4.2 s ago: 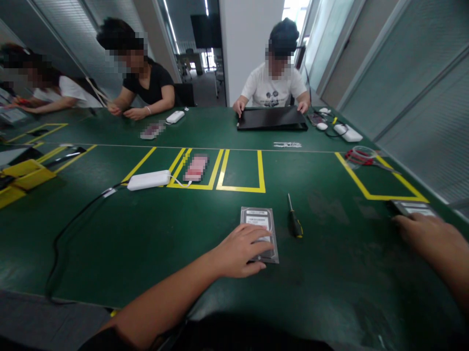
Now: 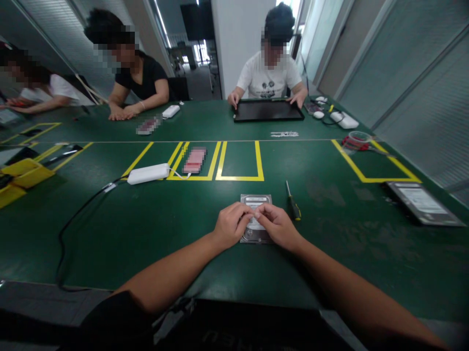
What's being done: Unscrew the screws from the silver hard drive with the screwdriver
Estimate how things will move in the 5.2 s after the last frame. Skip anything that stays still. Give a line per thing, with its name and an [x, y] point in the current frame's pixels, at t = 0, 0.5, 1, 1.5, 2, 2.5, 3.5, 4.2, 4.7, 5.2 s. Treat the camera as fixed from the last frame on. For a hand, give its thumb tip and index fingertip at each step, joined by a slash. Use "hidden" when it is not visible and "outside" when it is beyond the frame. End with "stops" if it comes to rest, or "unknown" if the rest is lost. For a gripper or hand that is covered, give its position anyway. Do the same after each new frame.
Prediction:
black and yellow screwdriver: [292, 204] [292, 204] [292, 204] [292, 204] [292, 204] [292, 204] [292, 204] [291, 197] [303, 188] [275, 173]
silver hard drive: [257, 219] [257, 217] [257, 216] [258, 210] stops
left hand: [251, 216]/[253, 216] [244, 206]/[244, 208] [241, 209]/[241, 210] [241, 210]/[241, 210] [241, 210]/[241, 211] stops
right hand: [255, 213]/[256, 219] [251, 232]/[247, 229] [245, 247]/[245, 219] [248, 237]/[243, 216] [247, 236]/[243, 216] [245, 235]/[243, 215] [281, 202]/[286, 200] [289, 208]/[293, 202] [301, 189]/[305, 186] [287, 166]/[283, 164]

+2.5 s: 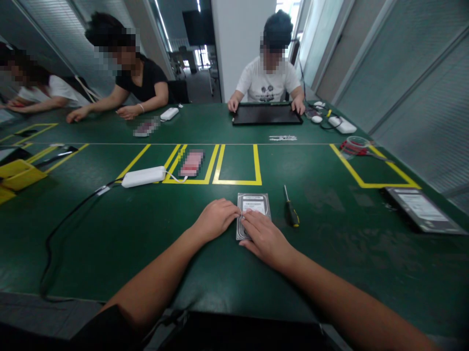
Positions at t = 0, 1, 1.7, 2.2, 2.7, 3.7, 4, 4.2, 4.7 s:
black and yellow screwdriver: [291, 210] [291, 210] [288, 204] [302, 195] [281, 180] [246, 189] stops
right hand: [242, 242]/[239, 221] [279, 208]/[283, 206] [287, 214]/[291, 208] [299, 195]/[303, 192] [284, 173]/[280, 171] [242, 182]/[245, 182] [240, 184]/[242, 184] stops

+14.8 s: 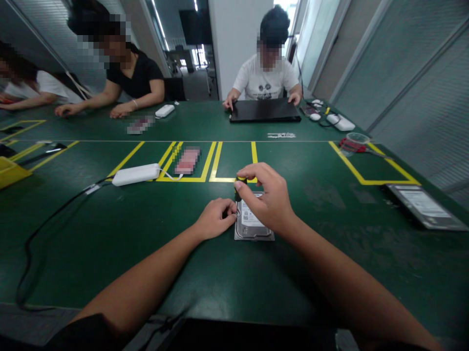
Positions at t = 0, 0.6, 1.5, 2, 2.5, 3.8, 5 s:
right hand: [241, 183]/[238, 179] [241, 184]/[236, 180] [242, 183]/[238, 179] [242, 183]/[238, 179] [233, 193]/[234, 177] [235, 188]/[239, 179] [235, 189]/[237, 177]

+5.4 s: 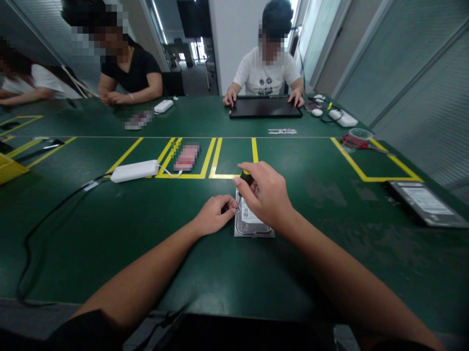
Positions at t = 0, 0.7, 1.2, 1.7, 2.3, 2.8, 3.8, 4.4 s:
right hand: [238, 180]/[238, 168] [239, 178]/[241, 169] [238, 177]/[243, 173] [242, 175]/[239, 168] [244, 177]/[242, 169] [243, 176]/[244, 171] [242, 175]/[248, 172] [245, 176]/[244, 166]

